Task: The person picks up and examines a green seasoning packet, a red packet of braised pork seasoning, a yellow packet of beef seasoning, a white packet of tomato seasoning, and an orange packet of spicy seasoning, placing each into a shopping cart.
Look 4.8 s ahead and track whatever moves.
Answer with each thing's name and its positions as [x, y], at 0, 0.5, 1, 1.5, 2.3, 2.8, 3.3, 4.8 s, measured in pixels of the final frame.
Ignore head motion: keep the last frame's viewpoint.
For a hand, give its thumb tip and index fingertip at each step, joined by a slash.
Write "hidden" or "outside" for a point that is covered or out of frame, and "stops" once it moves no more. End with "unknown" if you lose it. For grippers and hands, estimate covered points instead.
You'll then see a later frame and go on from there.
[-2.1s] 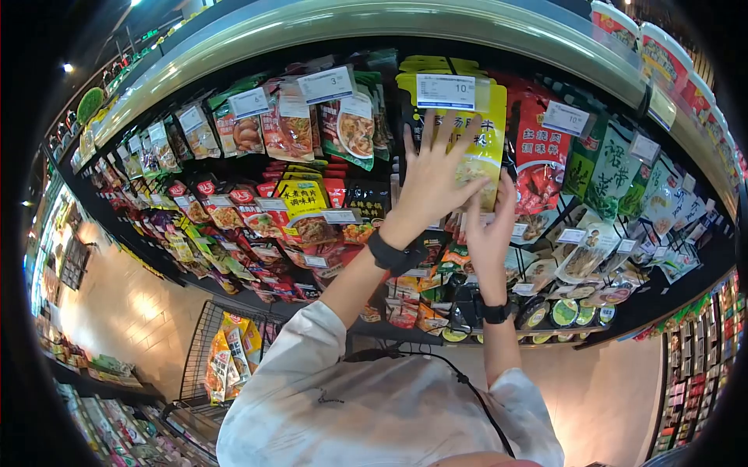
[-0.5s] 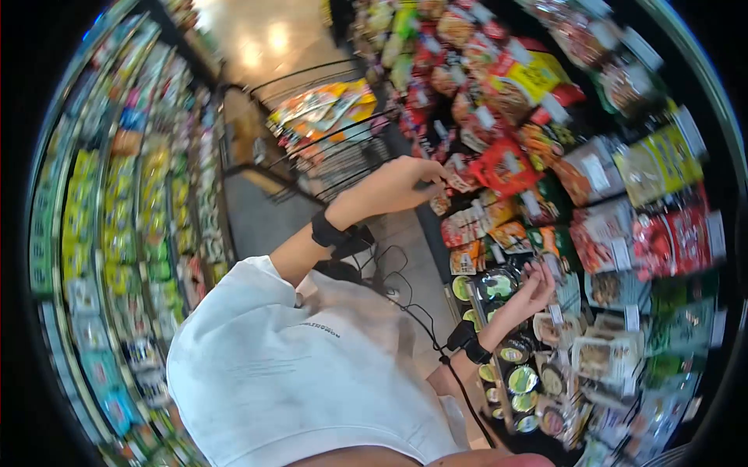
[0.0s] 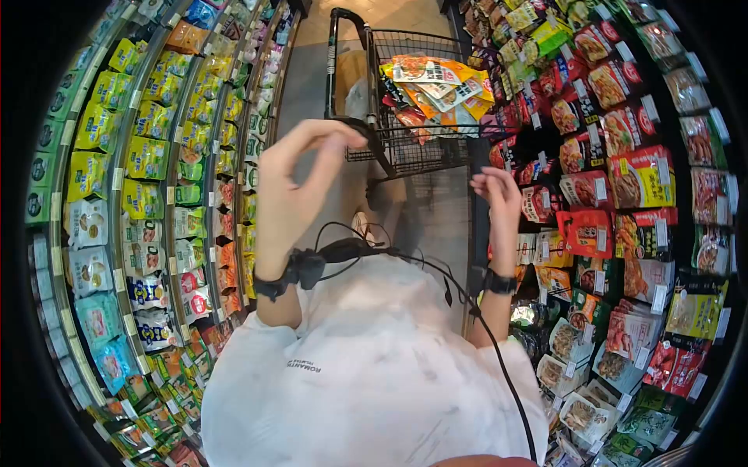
white tomato seasoning packet: hidden hidden hidden [411, 118] [398, 101] [407, 90] [524, 197] [611, 320]
left hand: [337, 139]/[352, 134] [226, 91]/[230, 101] [236, 68]/[246, 74] [272, 28]/[284, 32] [288, 62]/[292, 69] [368, 92]/[384, 105] [510, 199]/[511, 189] [656, 310]/[662, 282]
right hand: [492, 175]/[485, 169] [409, 96]/[406, 98] [401, 129]/[402, 129] [411, 124]/[417, 124] [413, 112]/[411, 106] [409, 115]/[411, 109] [531, 262]/[539, 244] [609, 330]/[610, 325]

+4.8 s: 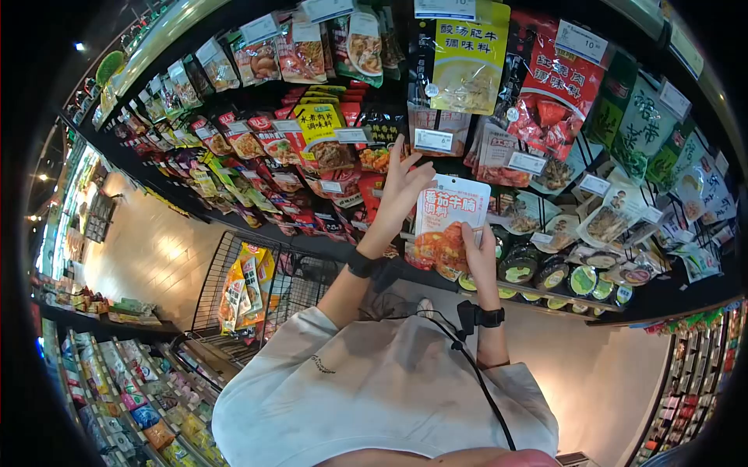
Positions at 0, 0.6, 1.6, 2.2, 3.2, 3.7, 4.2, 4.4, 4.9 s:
white tomato seasoning packet: [450, 223] [438, 174] [440, 136] stops
left hand: [427, 166]/[403, 140] [435, 148]/[417, 115] [354, 197]/[349, 175] [184, 395]/[180, 385] [176, 408]/[174, 401] [172, 384]/[171, 375] [176, 410]/[174, 403] [181, 425]/[178, 419] [189, 434]/[187, 428]
right hand: [465, 226]/[465, 217] [456, 166]/[450, 162] [454, 149]/[463, 143] [203, 447]/[198, 432] outside [104, 429]/[98, 427] unknown

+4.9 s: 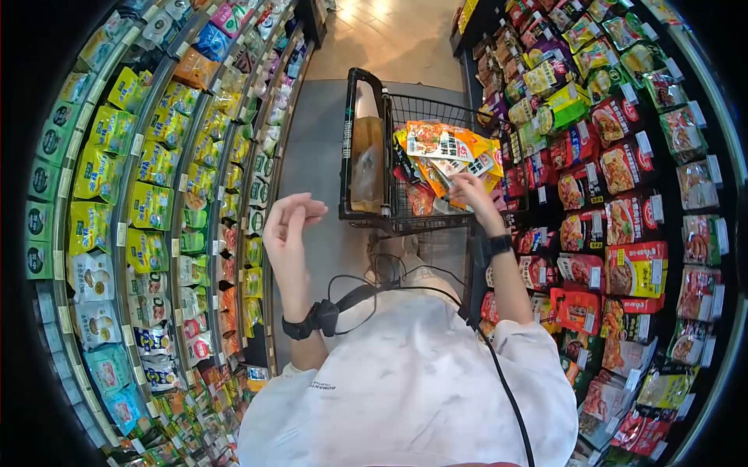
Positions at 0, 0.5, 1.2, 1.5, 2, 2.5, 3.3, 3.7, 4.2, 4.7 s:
white tomato seasoning packet: hidden hidden hidden [424, 180] [484, 188] [532, 330] [557, 429] [566, 408] [598, 395] [610, 387]
left hand: [301, 205]/[309, 196] [318, 169]/[323, 163] [312, 176]/[315, 173] [349, 129]/[354, 127] [405, 176]/[417, 186] [504, 330]/[518, 320] [565, 417]/[572, 409] [614, 386]/[620, 375] [624, 393]/[640, 378] [634, 394]/[648, 380]
right hand: [456, 177]/[450, 177] [416, 197]/[420, 194] [409, 214]/[409, 212] [427, 195]/[434, 197] [485, 209]/[486, 207] [492, 373]/[503, 369] [543, 439]/[549, 434] [556, 418]/[561, 415] [591, 406]/[593, 401] [603, 397]/[607, 391]

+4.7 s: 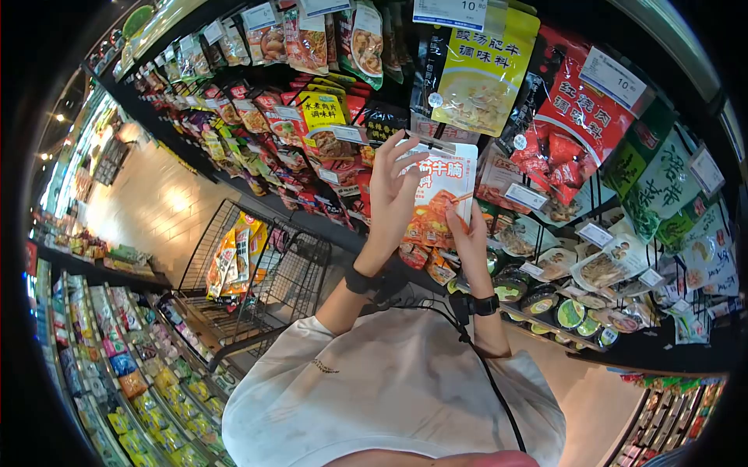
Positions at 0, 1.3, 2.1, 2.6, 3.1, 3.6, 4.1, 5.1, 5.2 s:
white tomato seasoning packet: [439, 195] [442, 150] stops
orange spicy seasoning packet: hidden hidden [241, 277] [253, 275] [244, 278] [215, 290] [146, 337] [133, 354] [133, 355]
left hand: [416, 168]/[402, 133] [186, 372]/[184, 363] [171, 402]/[170, 397] [152, 361]/[152, 356] [147, 349]/[148, 345] [157, 368]/[159, 363] [144, 345]/[149, 327] [153, 361]/[143, 364] [151, 362]/[141, 365]
right hand: [449, 210]/[453, 196] [343, 228]/[349, 209] [237, 270]/[243, 281] [253, 281]/[255, 288] [248, 277]/[246, 277] [213, 282]/[214, 277] [162, 350]/[159, 347] [155, 352]/[138, 340] [154, 352]/[138, 340]

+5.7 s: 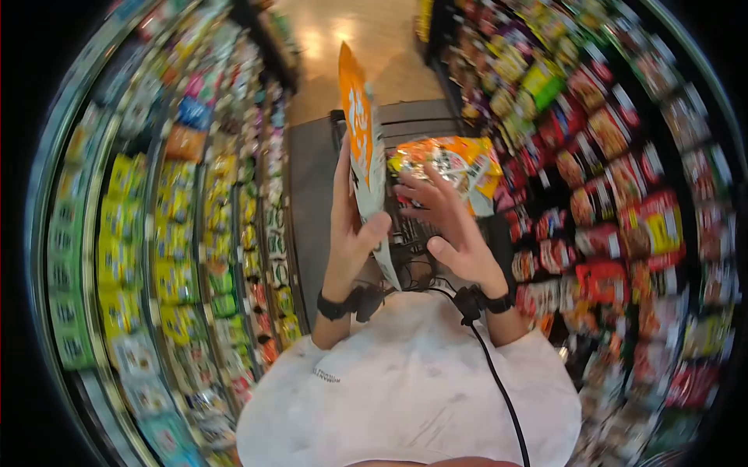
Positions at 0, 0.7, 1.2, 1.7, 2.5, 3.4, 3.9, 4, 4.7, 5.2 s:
orange spicy seasoning packet: [366, 158] [514, 288] [558, 389] [548, 366] [564, 347] [576, 330] [573, 325] [574, 326] [579, 333] hidden
left hand: [388, 217]/[351, 153] [479, 278]/[479, 251] [540, 372]/[539, 367] [544, 353]/[542, 352] [553, 339]/[552, 334] [556, 344]/[559, 337] [539, 326]/[539, 319] [530, 322]/[529, 316] [420, 313]/[423, 300] [321, 281]/[320, 266]
right hand: [427, 242]/[429, 166] [515, 315]/[504, 294] [565, 392]/[565, 382] [548, 375]/[553, 370] [558, 354]/[559, 353] [576, 338]/[574, 337] [571, 334]/[571, 333] [573, 336]/[573, 335] [540, 325]/[537, 324] [469, 210]/[461, 208]

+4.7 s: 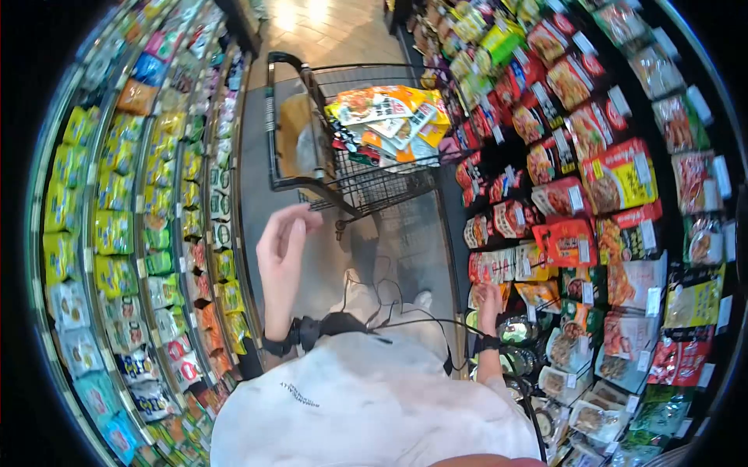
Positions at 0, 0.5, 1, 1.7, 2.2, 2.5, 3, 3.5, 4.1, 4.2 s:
yellow beef seasoning packet: hidden hidden hidden [341, 122] [387, 121] [453, 236] [544, 360] [639, 331] [662, 353] [672, 346]
left hand: [305, 222]/[311, 207] [195, 174]/[200, 161] [219, 93]/[221, 90] [232, 84]/[240, 81] [314, 131]/[324, 140] [421, 217]/[425, 216] [566, 333]/[556, 342] [664, 293]/[657, 305] [711, 336]/[727, 303] [716, 333]/[734, 301]
right hand: [490, 285]/[487, 284] [392, 131]/[384, 130] [357, 150]/[355, 156] [364, 128]/[362, 126] [400, 157]/[412, 141] [429, 297]/[447, 267] [520, 384]/[532, 366] [607, 365]/[612, 350] [642, 376]/[645, 372] [652, 373]/[654, 368]

